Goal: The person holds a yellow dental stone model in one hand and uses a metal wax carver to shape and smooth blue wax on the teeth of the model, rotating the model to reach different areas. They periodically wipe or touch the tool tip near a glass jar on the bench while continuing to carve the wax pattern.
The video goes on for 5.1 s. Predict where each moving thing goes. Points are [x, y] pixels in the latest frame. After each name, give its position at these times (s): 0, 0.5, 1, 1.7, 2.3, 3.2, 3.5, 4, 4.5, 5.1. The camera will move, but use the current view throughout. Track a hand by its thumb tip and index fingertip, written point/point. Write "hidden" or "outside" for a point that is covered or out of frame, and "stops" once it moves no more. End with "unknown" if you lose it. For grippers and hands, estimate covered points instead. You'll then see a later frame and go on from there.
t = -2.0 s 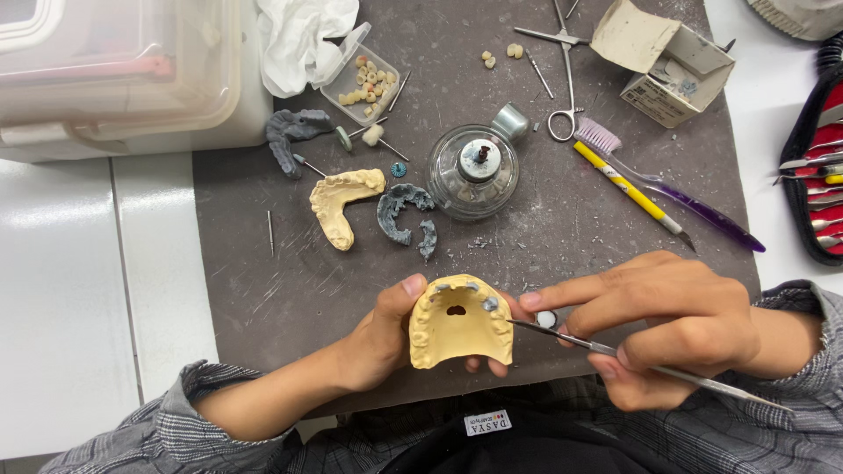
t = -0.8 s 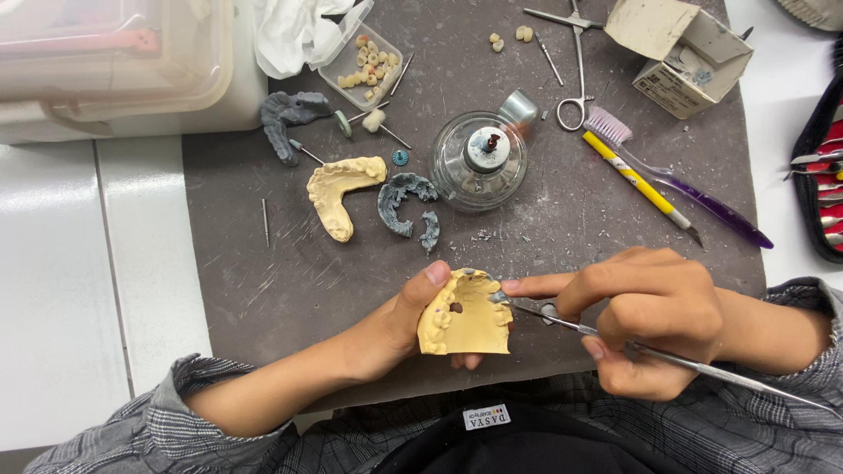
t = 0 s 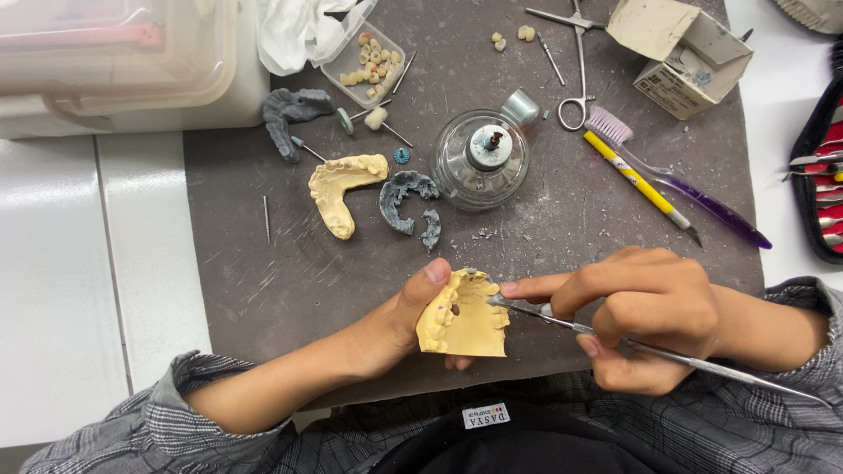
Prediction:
yellow full-arch dental model with blue wax: [462, 313] [460, 312] [495, 308] [515, 296] [508, 284] [473, 267] stops
double-ended metal wax carver: [660, 352] [664, 351] [650, 240] [633, 223] [632, 225] [610, 355] stops
left hand: [434, 254]/[487, 331] [432, 254]/[485, 330] [453, 267]/[529, 279] [474, 337]/[503, 238] [478, 332]/[489, 220] [472, 301]/[448, 249] [472, 298]/[447, 253] [467, 294]/[449, 258] stops
right hand: [579, 335]/[622, 335] [583, 335]/[620, 331] [607, 217]/[634, 192] [597, 205]/[602, 181] [595, 209]/[602, 184] [558, 345]/[586, 327] [553, 347]/[578, 326] [553, 346]/[578, 328] [555, 346]/[574, 329] [558, 339]/[575, 327]

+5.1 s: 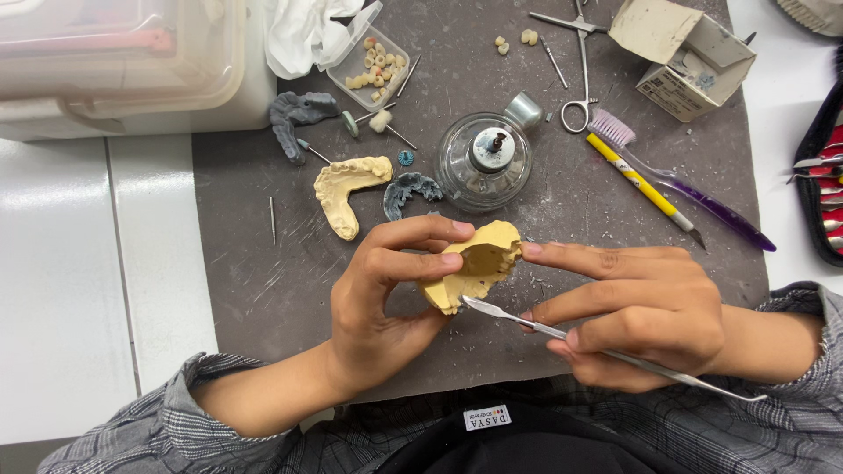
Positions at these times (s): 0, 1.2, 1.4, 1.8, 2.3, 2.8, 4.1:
yellow full-arch dental model with blue wax: [473, 266] [488, 311] [488, 311] [488, 312] [478, 325] [475, 281] [470, 273]
double-ended metal wax carver: [610, 353] [643, 355] [633, 356] [626, 353] [660, 344] [625, 227] [653, 314]
left hand: [470, 292]/[450, 257] [430, 275]/[523, 247] [442, 270]/[526, 245] [446, 271]/[526, 249] [440, 247]/[533, 293] [433, 233]/[515, 237] [419, 260]/[509, 243]
right hand: [561, 340]/[578, 329] [600, 341]/[641, 327] [589, 343]/[629, 334] [582, 346]/[625, 332] [622, 335]/[644, 320] [591, 215]/[625, 186] [610, 294]/[624, 292]

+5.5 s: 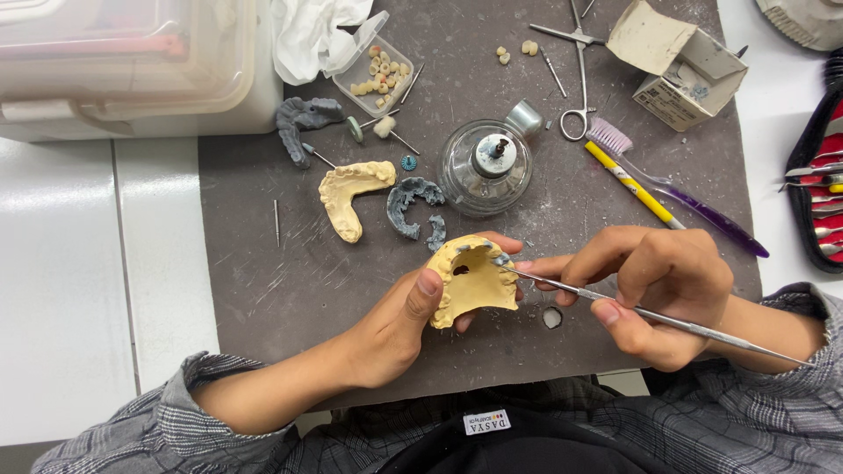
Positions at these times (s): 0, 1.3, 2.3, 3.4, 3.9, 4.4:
yellow full-arch dental model with blue wax: [472, 278] [456, 287] [451, 280] [466, 287] stops
double-ended metal wax carver: [655, 316] [618, 223] [656, 303] [645, 336] [640, 337] [634, 340]
left hand: [422, 270]/[509, 248] [403, 336]/[493, 220] [398, 312]/[468, 242] [442, 332]/[467, 243] [445, 330]/[467, 246] [449, 332]/[467, 246]
right hand: [609, 293]/[625, 297] [579, 212]/[610, 186] [616, 280]/[643, 264] [576, 316]/[608, 315] [573, 319]/[604, 318] [568, 320]/[599, 321]

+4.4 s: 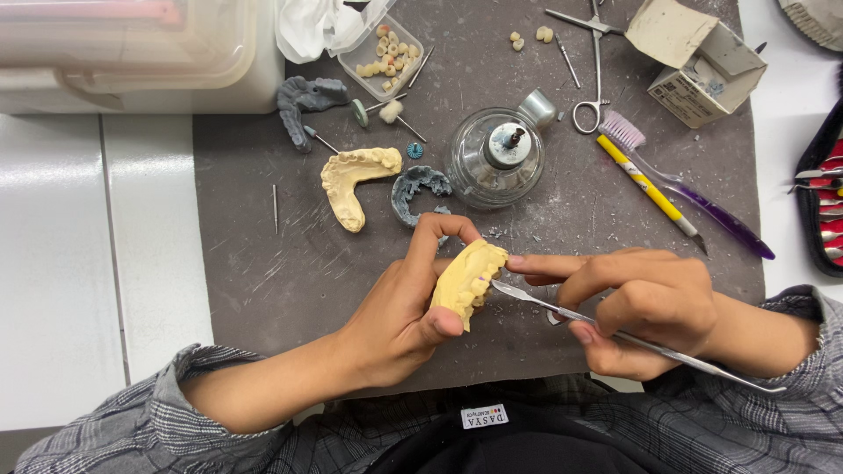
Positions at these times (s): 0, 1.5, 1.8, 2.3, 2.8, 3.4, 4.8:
yellow full-arch dental model with blue wax: [466, 280] [471, 274] [464, 263] [445, 225] [466, 210] [495, 251] [484, 276]
double-ended metal wax carver: [635, 338] [628, 345] [631, 327] [645, 250] [625, 230] [618, 237] [616, 209]
left hand: [452, 327]/[469, 239] [470, 318]/[465, 239] [439, 287]/[468, 227] [387, 185]/[478, 200] [418, 222]/[481, 163] [471, 303]/[482, 196] [469, 351]/[502, 213]
right hand: [569, 317]/[600, 319] [561, 320]/[590, 326] [578, 305]/[603, 309] [613, 221]/[636, 216] [599, 216]/[582, 202] [549, 245]/[577, 223] [574, 190]/[585, 168]

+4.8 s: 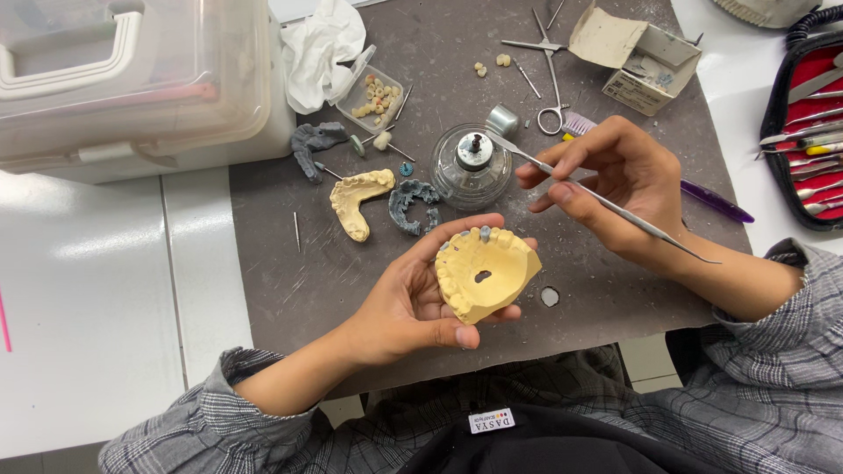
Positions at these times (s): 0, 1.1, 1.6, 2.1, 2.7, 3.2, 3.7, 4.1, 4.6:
yellow full-arch dental model with blue wax: [485, 273] [446, 287] [450, 288] [452, 287] [453, 287] [453, 287] [454, 289] [468, 291] [496, 282]
double-ended metal wax carver: [601, 199] [638, 315] [638, 323] [636, 322] [635, 320] [633, 320] [644, 317] [665, 301] [679, 292]
left hand: [476, 340]/[497, 216] [387, 291]/[478, 243] [404, 294]/[478, 240] [406, 296]/[482, 240] [407, 294]/[483, 239] [409, 295]/[482, 238] [412, 293]/[487, 235] [427, 312]/[477, 212] [477, 340]/[473, 214]
right hand: [560, 187]/[566, 166] [568, 301]/[594, 295] [559, 312]/[589, 309] [551, 310]/[591, 307] [552, 311]/[592, 307] [551, 308]/[590, 305] [569, 303]/[602, 302] [613, 283]/[632, 278] [626, 269]/[646, 263]

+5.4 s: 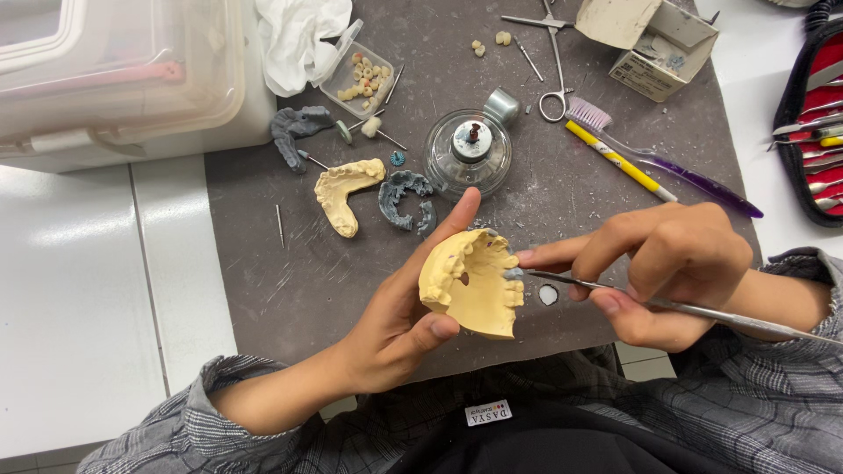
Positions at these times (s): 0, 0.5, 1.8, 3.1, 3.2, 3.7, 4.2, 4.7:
yellow full-arch dental model with blue wax: [472, 282] [468, 278] [465, 274] [468, 281] [468, 282] [468, 278] [460, 298] [455, 298]
double-ended metal wax carver: [677, 305] [670, 309] [670, 306] [683, 250] [680, 241] [585, 204] [564, 253] [540, 234]
left hand: [453, 327]/[463, 209] [444, 318]/[465, 209] [438, 298]/[464, 205] [458, 298]/[487, 228] [458, 299]/[487, 228] [460, 327]/[471, 215] [488, 362]/[450, 250] [491, 342]/[438, 260]
right hand: [603, 284]/[645, 288] [583, 291]/[634, 292] [595, 283]/[635, 285] [640, 255]/[658, 214] [618, 258]/[639, 222] [542, 255]/[585, 235] [522, 280]/[560, 257] [524, 261]/[552, 234]

